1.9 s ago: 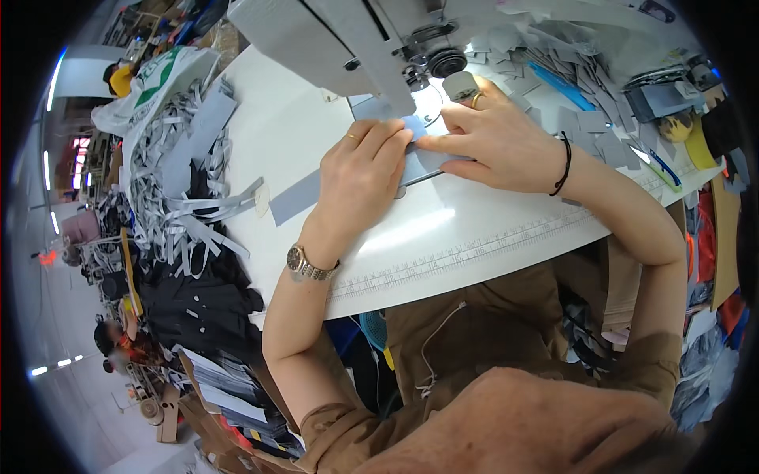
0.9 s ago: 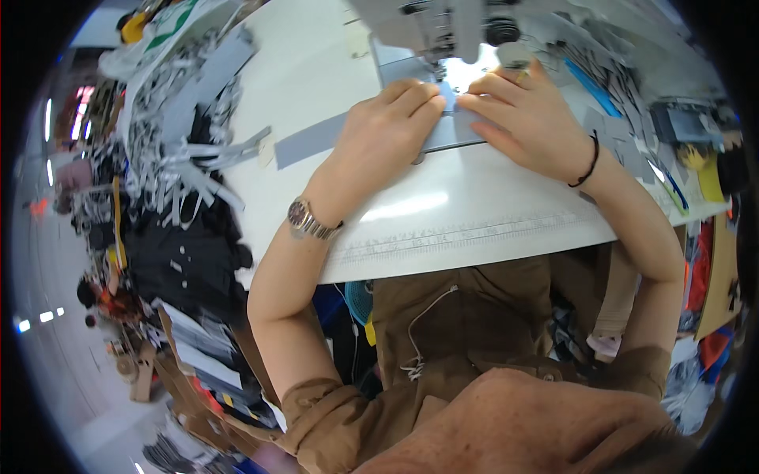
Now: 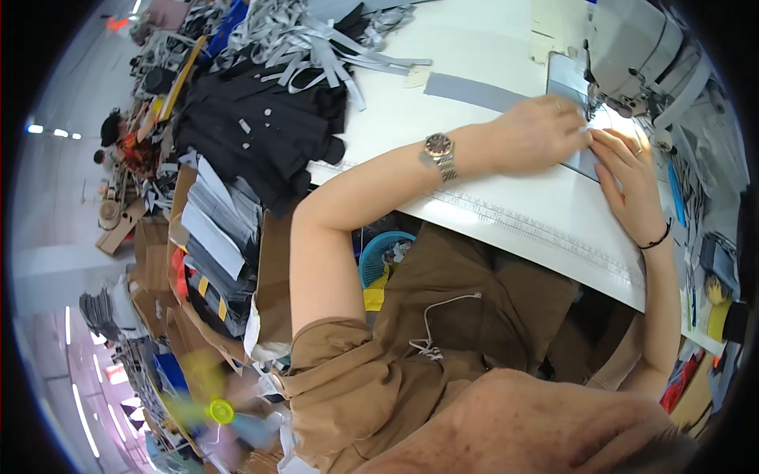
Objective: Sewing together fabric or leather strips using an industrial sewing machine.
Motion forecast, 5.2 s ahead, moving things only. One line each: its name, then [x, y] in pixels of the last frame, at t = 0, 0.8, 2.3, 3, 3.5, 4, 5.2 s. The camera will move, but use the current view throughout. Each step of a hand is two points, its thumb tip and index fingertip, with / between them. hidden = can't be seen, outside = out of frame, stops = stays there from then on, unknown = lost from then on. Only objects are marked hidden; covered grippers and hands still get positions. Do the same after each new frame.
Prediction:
grey fabric strip: [496, 98] [511, 98] [459, 80] [454, 79] [442, 76] [470, 84] [471, 91]
stack of grey fabric strips: [350, 5] [350, 5] [350, 5] [350, 5] [350, 5] [350, 5] outside
left hand: [566, 145]/[580, 136] [330, 128]/[325, 121] [546, 111]/[532, 108] [546, 112]/[531, 110] [512, 88]/[516, 79] [414, 58]/[407, 55] [413, 11]/outside
right hand: [605, 166]/[597, 141] [605, 161]/[598, 137] [588, 166]/[587, 152] [589, 173]/[588, 144] [595, 169]/[591, 144] [599, 170]/[591, 143] [594, 184]/[587, 153]

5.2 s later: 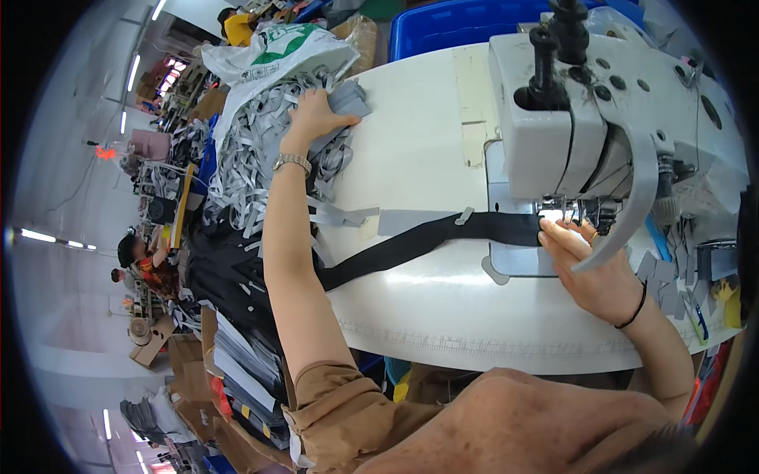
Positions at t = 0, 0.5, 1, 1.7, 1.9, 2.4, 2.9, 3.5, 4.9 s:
stack of grey fabric strips: [338, 109] [221, 110] [301, 164] [315, 170] [330, 172] [294, 189] [306, 188] stops
grey fabric strip: hidden hidden hidden hidden hidden hidden [342, 187] [454, 251] [464, 242]
left hand: [355, 127]/[325, 102] [195, 74]/[172, 91] [253, 154]/[261, 174] [282, 157]/[259, 146] [334, 157]/[326, 145] [361, 178]/[354, 157] [360, 175]/[357, 167] [508, 231]/[525, 223] [505, 238]/[529, 226]
right hand: [564, 261]/[548, 236] [557, 251]/[547, 231] [551, 241]/[542, 222] [551, 238]/[539, 218] [553, 241]/[541, 219] [558, 244]/[547, 223] [552, 242]/[540, 221] [551, 250]/[540, 231] [555, 250]/[543, 232]

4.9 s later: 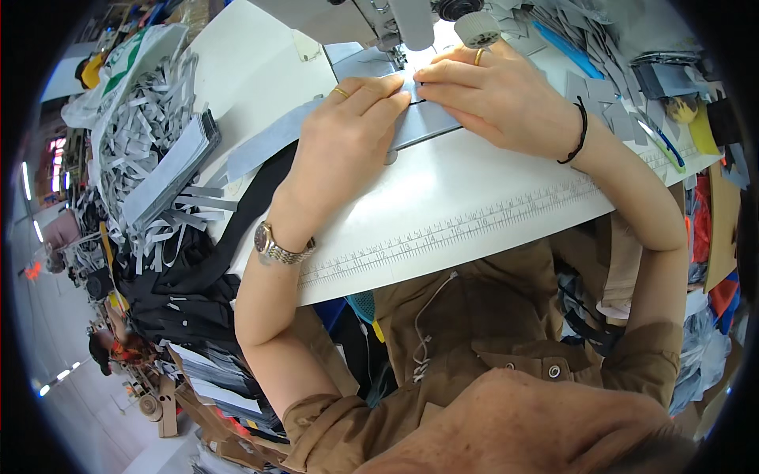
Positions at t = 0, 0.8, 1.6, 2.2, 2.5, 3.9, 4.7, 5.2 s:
grey fabric strip: hidden hidden hidden hidden hidden [358, 108] [397, 83] [408, 77]
long black zipper: [255, 199] [256, 189] [229, 210] [315, 212] [172, 236] [220, 227] [219, 262] [220, 263]
grey fabric strip: [288, 128] [291, 117] [289, 95] stops
left hand: [383, 116]/[404, 91] [380, 105]/[400, 83] [346, 138]/[352, 118] [250, 200]/[253, 188] [131, 249]/[144, 247] [232, 225]/[222, 220] [379, 98]/[375, 86] [389, 112]/[392, 89]
right hand: [452, 107]/[426, 92] [450, 101]/[421, 76] [473, 81]/[446, 65] [330, 300]/[313, 292] [315, 230]/[322, 211] [427, 152]/[401, 139] [434, 133]/[423, 106] [440, 117]/[431, 100]

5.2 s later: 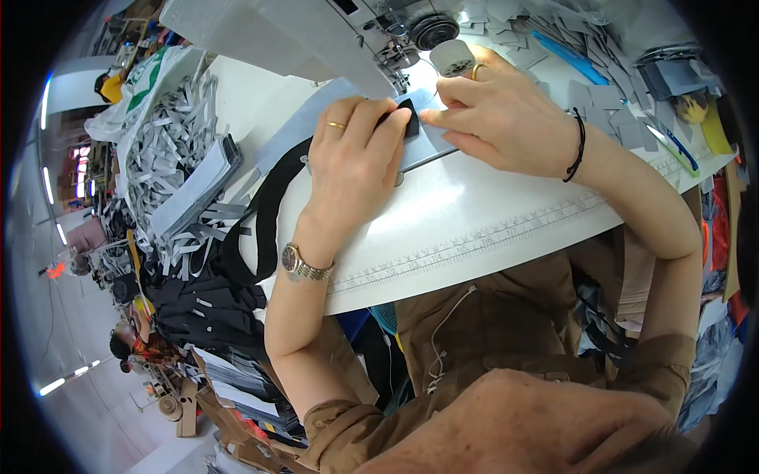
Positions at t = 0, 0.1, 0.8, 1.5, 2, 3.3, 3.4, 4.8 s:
narrow grey ribbon: hidden hidden hidden hidden hidden hidden [195, 242] [415, 130]
left hand: [399, 133]/[400, 111] [403, 133]/[403, 110] [406, 135]/[415, 107] [411, 134]/[416, 105] [405, 125]/[411, 111] [208, 243]/[208, 247] [209, 247]/[209, 250] [397, 143]/[395, 129]
right hand: [447, 136]/[439, 119] [448, 136]/[438, 120] [450, 132]/[431, 122] [462, 110]/[440, 106] [458, 109]/[436, 101] [467, 102]/[446, 98] [466, 102]/[446, 98] [450, 122]/[437, 113]

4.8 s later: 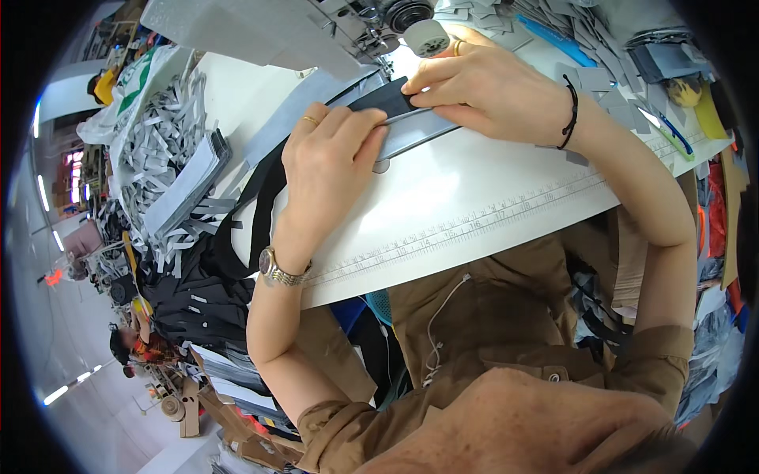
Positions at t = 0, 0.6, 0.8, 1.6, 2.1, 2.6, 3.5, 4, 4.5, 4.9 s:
long black zipper: [237, 270] [236, 269] [237, 271] [232, 268] [231, 266] [232, 273] [226, 247] [227, 263] stops
grey fabric strip: [294, 109] [294, 109] [294, 109] [294, 109] [294, 109] [294, 109] [379, 148] [372, 107] [391, 96] [351, 71]
narrow grey ribbon: [401, 116] [406, 112] [413, 112] [389, 97] [404, 93] [379, 98] [334, 110] hidden hidden hidden
left hand: [383, 130]/[380, 116] [398, 126]/[370, 134] [400, 123]/[375, 130] [370, 117]/[371, 106] [374, 118]/[382, 96] [384, 111]/[391, 93] [338, 171]/[364, 150] [361, 125]/[368, 103] [380, 122]/[398, 97] [377, 117]/[395, 92]

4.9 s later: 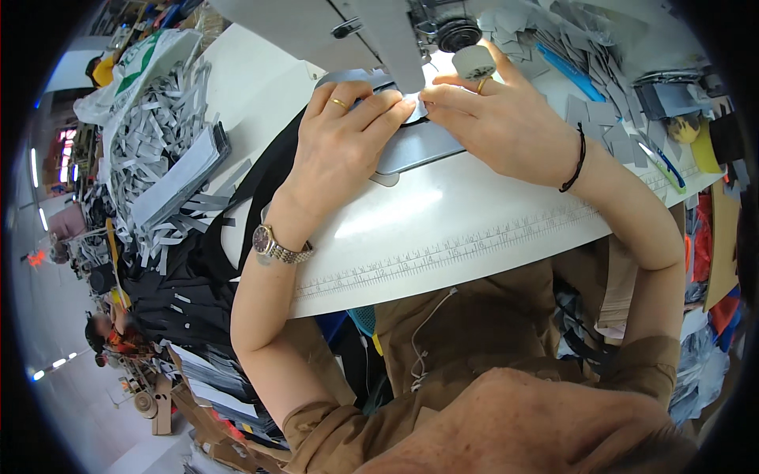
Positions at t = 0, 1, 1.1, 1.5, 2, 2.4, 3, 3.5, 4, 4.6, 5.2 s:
grey fabric strip: hidden hidden hidden [392, 140] [414, 243] [420, 174] [426, 130] [412, 136] hidden hidden hidden
long black zipper: [221, 263] [222, 257] [221, 257] [226, 292] [222, 302] [219, 283] [218, 272] [218, 264] [220, 268] [229, 268] [228, 269]
grey fabric strip: [368, 78] [389, 99] [386, 99] [342, 105] [491, 196] [468, 164] [466, 148] [461, 127] [402, 119] [351, 85] [338, 79]
narrow grey ribbon: hidden hidden hidden hidden [376, 227] [376, 227] [376, 227] [376, 227] [346, 192] hidden hidden
left hand: [386, 127]/[407, 104] [367, 92]/[382, 79] [365, 93]/[378, 78] [395, 189]/[392, 174] [385, 157]/[391, 140] [393, 130]/[392, 119] [395, 113]/[395, 106] [385, 94]/[388, 85] [388, 128]/[376, 109] [386, 130]/[398, 111] [379, 114]/[397, 95]
right hand: [452, 119]/[434, 106] [447, 117]/[429, 103] [447, 117]/[427, 104] [404, 129]/[385, 119] [423, 143]/[428, 173] [443, 127]/[430, 120] [438, 100]/[433, 91] [442, 94]/[435, 78] [431, 132]/[423, 117] [442, 107]/[425, 96] [439, 89]/[422, 75]

